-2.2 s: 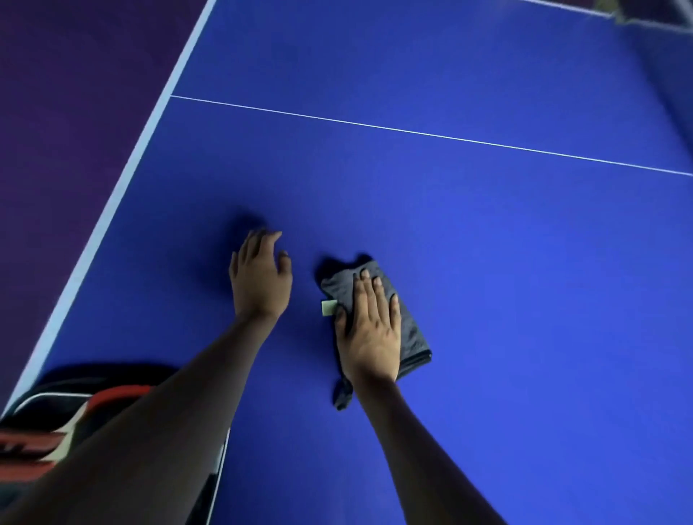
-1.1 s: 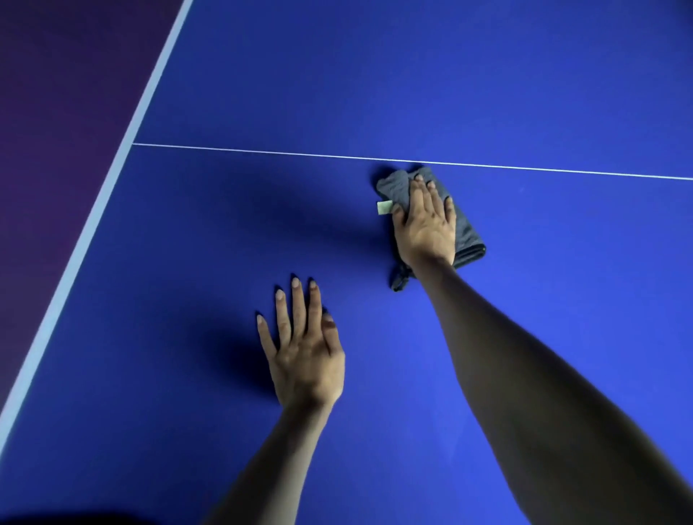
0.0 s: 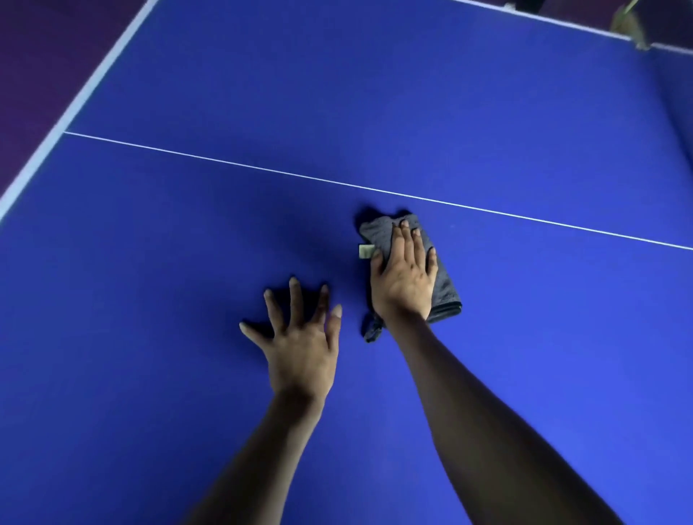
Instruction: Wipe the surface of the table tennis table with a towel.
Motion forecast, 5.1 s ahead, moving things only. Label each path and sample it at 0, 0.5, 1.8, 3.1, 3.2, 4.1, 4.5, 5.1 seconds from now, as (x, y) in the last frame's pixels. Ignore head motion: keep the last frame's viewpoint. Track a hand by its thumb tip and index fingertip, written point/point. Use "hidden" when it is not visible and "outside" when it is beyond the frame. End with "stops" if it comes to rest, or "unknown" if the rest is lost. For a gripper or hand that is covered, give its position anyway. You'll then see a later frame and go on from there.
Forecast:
dark gray towel: (412, 271) (419, 270) (462, 238) (468, 300) (478, 348) (521, 339) (513, 241) (555, 423)
left hand: (333, 314)/(323, 296) (326, 308)/(320, 289) (377, 317)/(375, 298) (379, 320)/(378, 300) (374, 316)/(375, 295) (434, 314)/(436, 288) (435, 316)/(429, 292) (486, 369)/(469, 340)
right hand: (382, 253)/(401, 228) (387, 258)/(403, 231) (433, 227)/(450, 203) (442, 289)/(438, 275) (450, 341)/(447, 322) (494, 316)/(502, 293) (489, 223)/(504, 202) (532, 405)/(532, 372)

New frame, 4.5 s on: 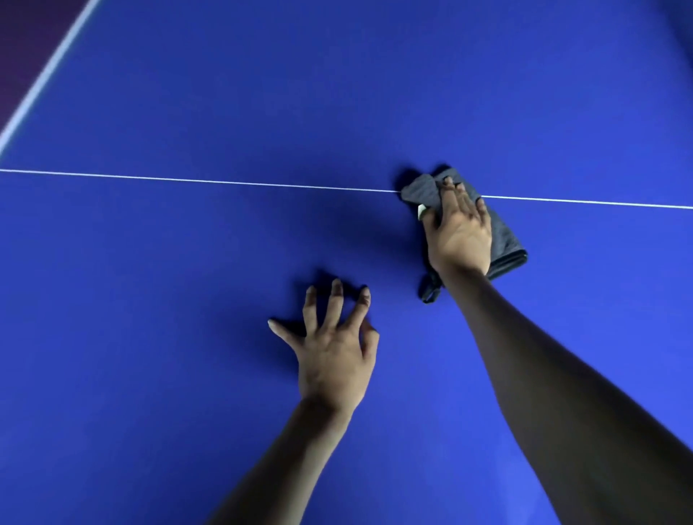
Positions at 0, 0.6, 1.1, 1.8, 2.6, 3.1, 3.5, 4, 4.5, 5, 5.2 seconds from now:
dark gray towel: (466, 228) (508, 451) (542, 424) (563, 339) (608, 388) (594, 247) (673, 464) outside (675, 254) outside outside
left hand: (362, 328)/(362, 299) (412, 390)/(397, 355) (433, 397)/(420, 356) (430, 388)/(419, 351) (518, 381)/(512, 345) (526, 366)/(512, 333) (552, 397)/(538, 348) (578, 410)/(576, 363) (583, 372)/(572, 341) (636, 416)/(600, 382) outside/(690, 469)
right hand: (434, 210)/(452, 184) (472, 431)/(479, 388) (500, 399)/(517, 368) (527, 324)/(542, 292) (571, 365)/(588, 333) (563, 233)/(577, 209) (631, 439)/(642, 399) (677, 434)/(678, 388) (643, 236)/(653, 209) outside outside

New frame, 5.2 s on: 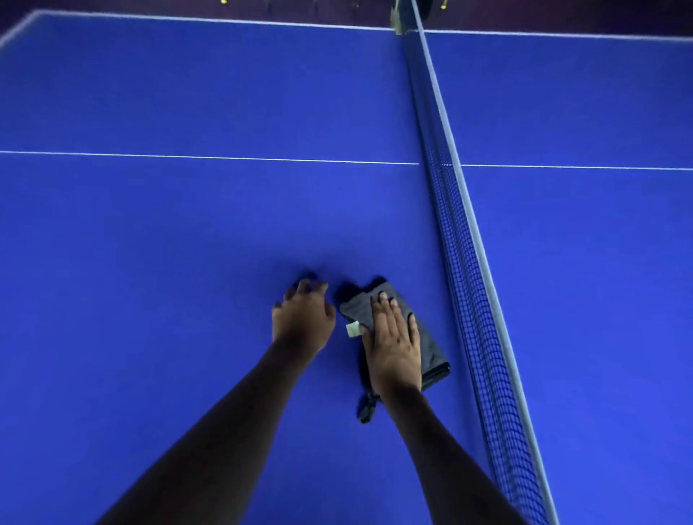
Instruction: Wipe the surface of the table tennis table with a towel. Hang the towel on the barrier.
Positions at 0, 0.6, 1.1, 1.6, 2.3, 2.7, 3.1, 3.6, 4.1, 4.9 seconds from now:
dark gray towel: (395, 340) (410, 223) (421, 186) (423, 282) outside outside outside hidden outside hidden
left hand: (326, 304)/(322, 283) (351, 248)/(347, 243) (350, 250)/(346, 241) (330, 284)/(336, 275) outside/(295, 507) outside outside unknown
right hand: (367, 326)/(379, 303) (390, 211)/(398, 201) (400, 174)/(416, 164) (403, 268)/(412, 258) (385, 521)/(390, 485) outside outside outside outside unknown

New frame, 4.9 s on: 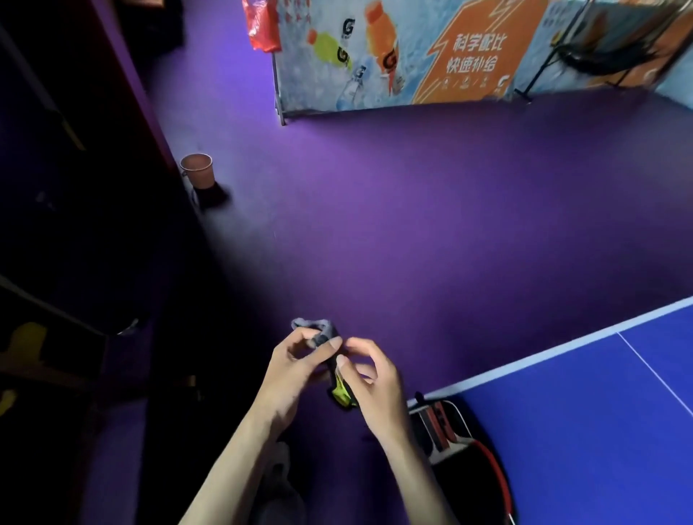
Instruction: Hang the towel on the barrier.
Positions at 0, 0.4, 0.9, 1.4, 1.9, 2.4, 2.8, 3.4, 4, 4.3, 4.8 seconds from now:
dark gray towel: (330, 360) (305, 264) (373, 176) (424, 125) (468, 76) (494, 67) (499, 40) (512, 17) (502, 2) (484, 3) outside
left hand: (340, 343)/(333, 347) (307, 237)/(305, 251) (368, 166)/(367, 162) (394, 105)/(395, 103) (439, 55)/(438, 58) (485, 45)/(482, 40) (502, 33)/(506, 26) (511, 7)/(510, 1) outside outside outside
right hand: (343, 360)/(345, 345) (310, 256)/(317, 250) (388, 166)/(385, 171) (468, 127)/(466, 139) (505, 92)/(501, 94) (512, 86)/(507, 99) (507, 67)/(505, 70) (511, 20)/(503, 28) (507, 1)/(505, 6) outside outside

